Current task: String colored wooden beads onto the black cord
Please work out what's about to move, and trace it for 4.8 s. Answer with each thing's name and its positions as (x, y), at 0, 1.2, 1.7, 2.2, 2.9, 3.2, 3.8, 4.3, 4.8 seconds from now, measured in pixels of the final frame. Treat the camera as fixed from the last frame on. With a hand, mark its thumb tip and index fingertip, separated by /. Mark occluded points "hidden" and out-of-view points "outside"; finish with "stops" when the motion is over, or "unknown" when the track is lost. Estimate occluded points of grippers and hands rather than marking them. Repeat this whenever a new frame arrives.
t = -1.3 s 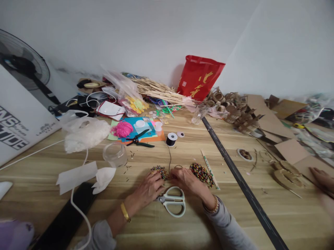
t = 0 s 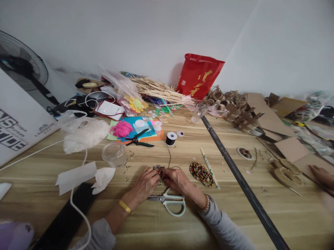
left hand: (159, 179)/(158, 183) (161, 180)/(162, 174) (163, 177)/(164, 181) (162, 176)/(163, 179) (164, 178)/(165, 181) (165, 178)/(165, 181) (161, 175)/(163, 176) stops
right hand: (167, 179)/(165, 180) (170, 174)/(169, 179) (168, 177)/(165, 177) (167, 176)/(165, 179) (170, 173)/(169, 177) (170, 173)/(169, 177) (171, 173)/(170, 176) (171, 175)/(170, 178) (171, 177)/(169, 179)

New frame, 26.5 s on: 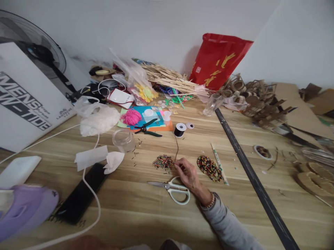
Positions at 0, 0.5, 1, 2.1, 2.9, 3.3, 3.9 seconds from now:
right hand: (177, 165)/(175, 168) (176, 165)/(175, 168) (176, 165)/(175, 168) (175, 165)/(174, 168) (172, 168)/(170, 168) (175, 165)/(173, 167) (181, 159)/(180, 162)

